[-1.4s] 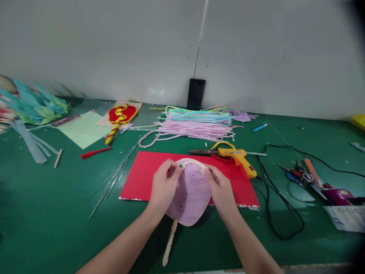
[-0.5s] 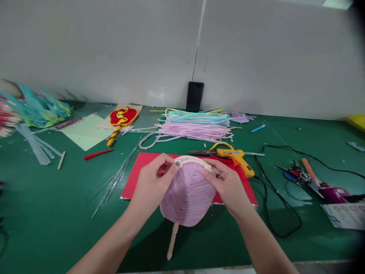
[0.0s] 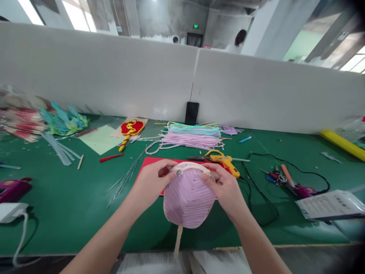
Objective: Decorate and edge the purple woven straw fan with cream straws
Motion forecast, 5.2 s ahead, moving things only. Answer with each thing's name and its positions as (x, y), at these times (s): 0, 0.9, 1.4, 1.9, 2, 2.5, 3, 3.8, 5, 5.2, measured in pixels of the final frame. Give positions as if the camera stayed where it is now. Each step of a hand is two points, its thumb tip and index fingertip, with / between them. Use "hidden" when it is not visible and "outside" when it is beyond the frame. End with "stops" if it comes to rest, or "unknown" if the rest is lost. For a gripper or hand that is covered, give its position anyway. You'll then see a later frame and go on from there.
purple woven fan with cream trim: (189, 196) (202, 222) (201, 237) (199, 197) (200, 172) (186, 178) (184, 182) stops
left hand: (178, 171)/(179, 169) (164, 270)/outside outside (154, 205)/(159, 213) (167, 167)/(168, 166) (177, 159)/(177, 158) (177, 164)/(176, 166) stops
right hand: (201, 175)/(200, 167) (242, 259)/outside outside (244, 228)/(256, 245) (234, 175)/(241, 174) (197, 159)/(199, 160) (197, 171)/(193, 165) (193, 173)/(191, 167) (190, 174)/(188, 166) (190, 174)/(187, 166)

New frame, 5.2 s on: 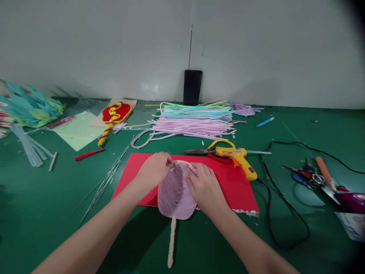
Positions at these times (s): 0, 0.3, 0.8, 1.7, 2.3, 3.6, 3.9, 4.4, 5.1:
purple woven fan with cream trim: (177, 190) (178, 190) (177, 190) (181, 199) (182, 197) (182, 206) (183, 200) stops
left hand: (170, 163)/(172, 166) (169, 165)/(171, 166) (171, 164)/(170, 166) (175, 168)/(174, 163) (176, 168)/(173, 163) (181, 172)/(179, 169) (178, 170)/(177, 165) stops
right hand: (187, 177)/(183, 165) (186, 177)/(186, 165) (188, 176)/(186, 164) (188, 168)/(187, 169) (188, 170)/(187, 167) (188, 172)/(188, 175) (186, 175)/(187, 170) (187, 170)/(188, 169) (193, 163)/(191, 160)

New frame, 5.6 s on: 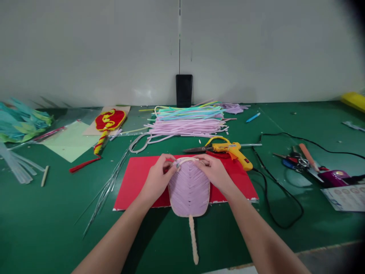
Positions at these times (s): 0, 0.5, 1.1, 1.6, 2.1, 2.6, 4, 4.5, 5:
yellow hot glue gun: (234, 151) (233, 151) (243, 141) (215, 162) (219, 161) (218, 160) (205, 164) stops
left hand: (177, 166)/(175, 163) (172, 169)/(175, 169) (165, 184)/(174, 173) (167, 175)/(174, 174) (172, 173)/(174, 173) (167, 175)/(175, 173) (167, 168)/(173, 172) stops
right hand: (193, 162)/(192, 160) (238, 149)/(242, 151) (240, 152)/(248, 150) (206, 176)/(222, 167) (209, 173)/(226, 166) (208, 172)/(226, 164) (208, 177)/(212, 169) stops

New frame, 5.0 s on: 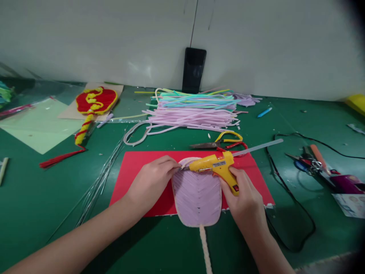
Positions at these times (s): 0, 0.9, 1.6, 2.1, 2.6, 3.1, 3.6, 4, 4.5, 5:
yellow hot glue gun: (220, 165) (221, 164) (219, 164) (220, 165) (223, 165) (223, 165) (220, 165) (220, 164) (223, 166) (248, 160)
right hand: (223, 180)/(227, 171) (222, 180)/(227, 170) (224, 180)/(226, 170) (225, 180)/(227, 170) (224, 180)/(230, 171) (223, 180)/(228, 172) (225, 181)/(226, 172) (225, 180)/(226, 171) (226, 180)/(230, 172) (235, 175)/(240, 169)

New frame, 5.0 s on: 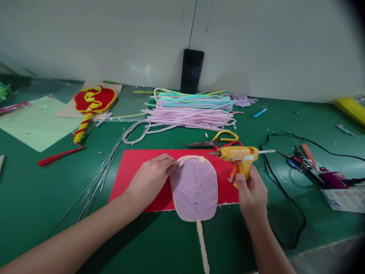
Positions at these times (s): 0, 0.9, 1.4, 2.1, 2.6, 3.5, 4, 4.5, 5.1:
yellow hot glue gun: (243, 158) (242, 166) (250, 154) (263, 136) (273, 132) (265, 130) (251, 132) (235, 152) (216, 176)
right hand: (231, 171)/(235, 167) (256, 169)/(236, 160) (241, 174)/(238, 161) (250, 155)/(252, 142) (260, 153)/(278, 135) (259, 150)/(275, 130) (253, 150)/(261, 131) unknown

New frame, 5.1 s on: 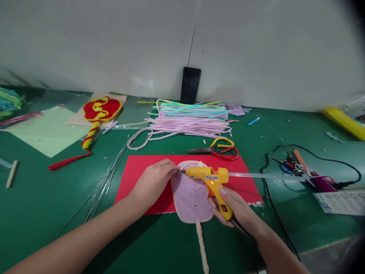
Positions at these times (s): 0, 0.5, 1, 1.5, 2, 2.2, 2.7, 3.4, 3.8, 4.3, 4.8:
yellow hot glue gun: (213, 179) (213, 179) (212, 180) (213, 182) (230, 180) (234, 178) (249, 170) (225, 176) (250, 203) (279, 235) (263, 215)
left hand: (174, 169)/(179, 173) (174, 169)/(179, 174) (175, 170)/(179, 174) (174, 170)/(179, 174) (176, 176)/(179, 174) (184, 189)/(182, 177) (166, 160)/(172, 164) (225, 228)/(216, 238) (220, 255)/(219, 249) outside outside/(232, 269)
right hand: (218, 186)/(211, 200) (217, 187)/(214, 203) (216, 188)/(215, 206) (217, 190)/(217, 210) (234, 189)/(231, 209) (239, 187)/(235, 206) (254, 177)/(231, 184) (230, 199)/(235, 175) (273, 228)/(250, 234) (291, 255)/(268, 256) (285, 244)/(266, 252)

